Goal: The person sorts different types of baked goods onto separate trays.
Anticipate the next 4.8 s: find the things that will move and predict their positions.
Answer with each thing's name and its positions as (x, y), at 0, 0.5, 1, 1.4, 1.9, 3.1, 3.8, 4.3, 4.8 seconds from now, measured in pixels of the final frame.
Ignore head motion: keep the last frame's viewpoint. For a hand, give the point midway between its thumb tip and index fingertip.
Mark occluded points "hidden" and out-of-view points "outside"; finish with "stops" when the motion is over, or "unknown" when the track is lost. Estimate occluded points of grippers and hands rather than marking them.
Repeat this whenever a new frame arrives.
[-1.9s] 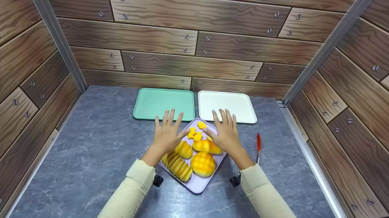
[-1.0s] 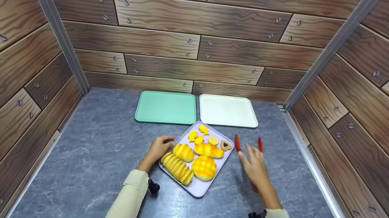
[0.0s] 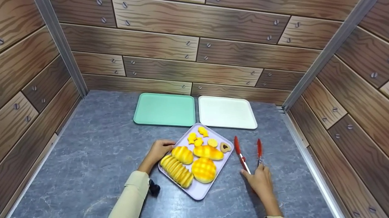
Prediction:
red-tipped metal tongs: (252, 161) (252, 159) (253, 158) (254, 159) (255, 157) (246, 160) (244, 157) stops
right hand: (255, 169) (257, 169) (258, 166) (260, 165) (261, 165) (254, 162) (252, 160) stops

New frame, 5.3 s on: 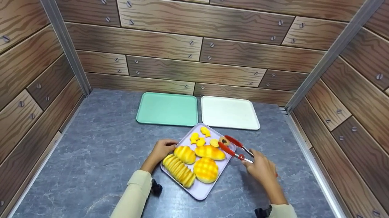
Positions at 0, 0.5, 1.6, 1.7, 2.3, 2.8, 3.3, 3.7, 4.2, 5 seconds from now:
red-tipped metal tongs: (243, 154) (232, 144) (207, 125) (207, 124) (204, 124) (209, 125) (221, 134) (229, 143) (234, 148) (235, 150)
brown heart-shaped cookie: (224, 141) (214, 132) (195, 116) (194, 116) (192, 116) stops
right hand: (250, 157) (239, 148) (218, 130) (217, 130) (214, 128) (218, 131) (228, 138) (236, 148) (242, 151) (244, 152)

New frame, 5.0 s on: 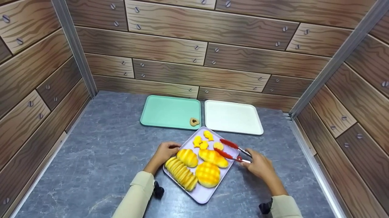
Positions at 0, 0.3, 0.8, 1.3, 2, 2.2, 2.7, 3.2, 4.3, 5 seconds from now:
red-tipped metal tongs: (238, 154) (239, 155) (237, 153) (227, 145) (206, 133) (203, 131) (197, 127) (197, 127) (226, 145) (226, 146)
round yellow cookie: (218, 146) (218, 146) (218, 143) (208, 134) (191, 126) (189, 124) (184, 121) stops
right hand: (247, 157) (247, 159) (245, 157) (235, 149) (217, 139) (214, 136) (207, 134) (207, 134) (233, 149) (235, 152)

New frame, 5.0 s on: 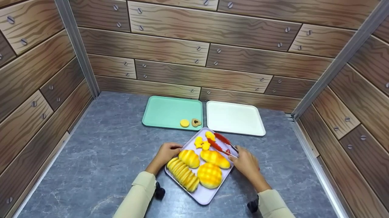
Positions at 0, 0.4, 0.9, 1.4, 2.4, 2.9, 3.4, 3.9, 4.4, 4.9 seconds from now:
red-tipped metal tongs: (228, 147) (228, 147) (227, 147) (223, 142) (193, 127) (188, 127) (193, 128) (196, 134) (191, 132) (194, 131)
yellow fish-shaped cookie: (210, 136) (209, 136) (209, 134) (204, 130) (178, 121) (174, 121) stops
right hand: (237, 153) (236, 153) (235, 151) (231, 147) (204, 134) (198, 134) (201, 138) (206, 143) (201, 140) (204, 139)

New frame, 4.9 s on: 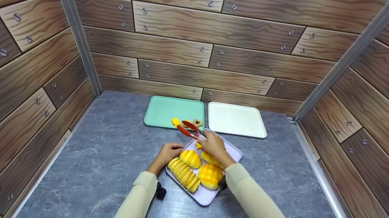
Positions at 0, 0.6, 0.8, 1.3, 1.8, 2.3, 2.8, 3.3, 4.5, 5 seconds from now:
red-tipped metal tongs: (195, 132) (217, 139) (221, 143) (226, 147) (227, 145) (232, 144) (233, 147) (233, 148) (210, 131) (207, 124)
small yellow animal-shaped cookie: (207, 146) (207, 146) (207, 146) (207, 146) (207, 144) (212, 140) (211, 141) (211, 140) (192, 121) (192, 113)
right hand: (205, 140) (225, 143) (229, 147) (234, 150) (234, 148) (241, 147) (241, 151) (241, 151) (218, 137) (215, 132)

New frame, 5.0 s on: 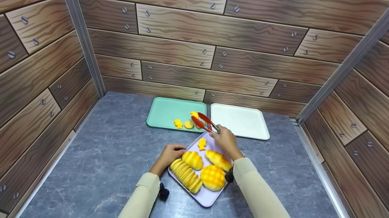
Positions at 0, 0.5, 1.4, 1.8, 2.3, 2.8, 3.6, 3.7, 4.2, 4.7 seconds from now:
red-tipped metal tongs: (210, 125) (210, 123) (211, 123) (219, 131) (225, 140) (225, 144) stops
yellow fish-shaped cookie: (202, 144) (202, 144) (202, 144) (202, 144) (202, 144) (202, 144) (202, 141) (203, 141) (204, 140) (205, 135)
right hand: (218, 133) (217, 132) (219, 130) (228, 136) (234, 143) (233, 146) (234, 147) stops

